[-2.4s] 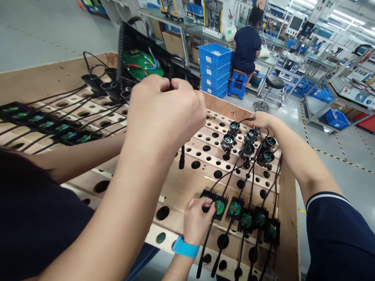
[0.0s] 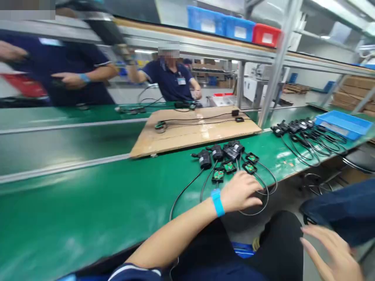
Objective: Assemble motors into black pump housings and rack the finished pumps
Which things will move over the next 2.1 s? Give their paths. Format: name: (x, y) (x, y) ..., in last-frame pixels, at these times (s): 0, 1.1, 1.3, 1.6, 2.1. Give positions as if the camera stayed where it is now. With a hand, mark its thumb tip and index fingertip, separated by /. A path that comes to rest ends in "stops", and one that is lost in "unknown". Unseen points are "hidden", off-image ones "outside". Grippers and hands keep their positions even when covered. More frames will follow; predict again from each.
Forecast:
bunch of black pumps with cables: (221, 156) (250, 139) (246, 139) stops
motor with green circuit board and cable: (160, 127) (160, 127) (160, 127) (149, 132) (121, 144)
motor with green circuit board and cable: (162, 123) (162, 123) (162, 123) (152, 127) (125, 138)
left hand: (261, 203)/(261, 189) (245, 140)/(238, 129) (206, 127)/(203, 121) (169, 120)/(165, 117) (126, 144)/(129, 134)

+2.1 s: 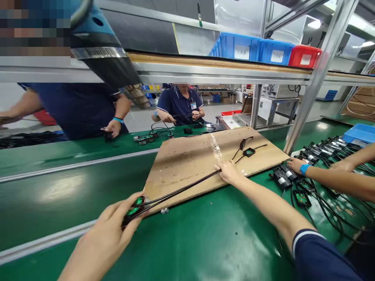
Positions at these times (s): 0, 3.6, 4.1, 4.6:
motor with green circuit board and cable: (134, 211) (219, 272) outside outside
motor with green circuit board and cable: (139, 202) hidden outside outside
left hand: (140, 212)/(145, 193) outside outside outside
right hand: (215, 174)/(217, 171) outside/(213, 239) outside outside

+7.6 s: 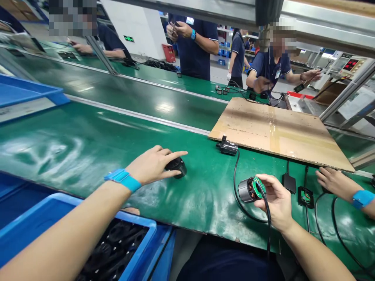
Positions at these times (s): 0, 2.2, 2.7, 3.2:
motor with green circuit board and cable: (251, 190) hidden hidden (195, 202)
black pump housing: (176, 166) hidden hidden (201, 200)
left hand: (181, 170)/(185, 154) (150, 178)/(152, 176) (149, 178)/(150, 179) (148, 178)/(149, 178)

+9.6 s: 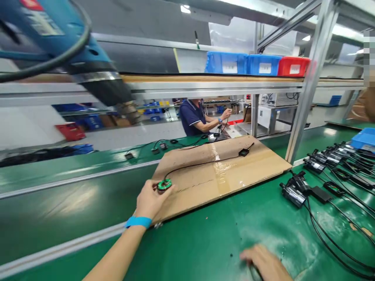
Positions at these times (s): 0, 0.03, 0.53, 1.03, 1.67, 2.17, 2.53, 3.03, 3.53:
motor with green circuit board and cable: (164, 186) (162, 193) outside outside outside outside outside hidden hidden
left hand: (174, 185)/(162, 184) (172, 193)/(159, 191) outside outside unknown

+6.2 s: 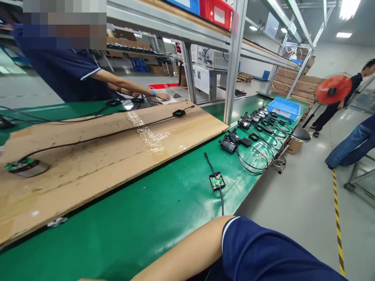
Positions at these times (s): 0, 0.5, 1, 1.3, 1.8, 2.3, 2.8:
motor with green circuit board and cable: (26, 166) (26, 166) (18, 169) (32, 218) outside outside outside

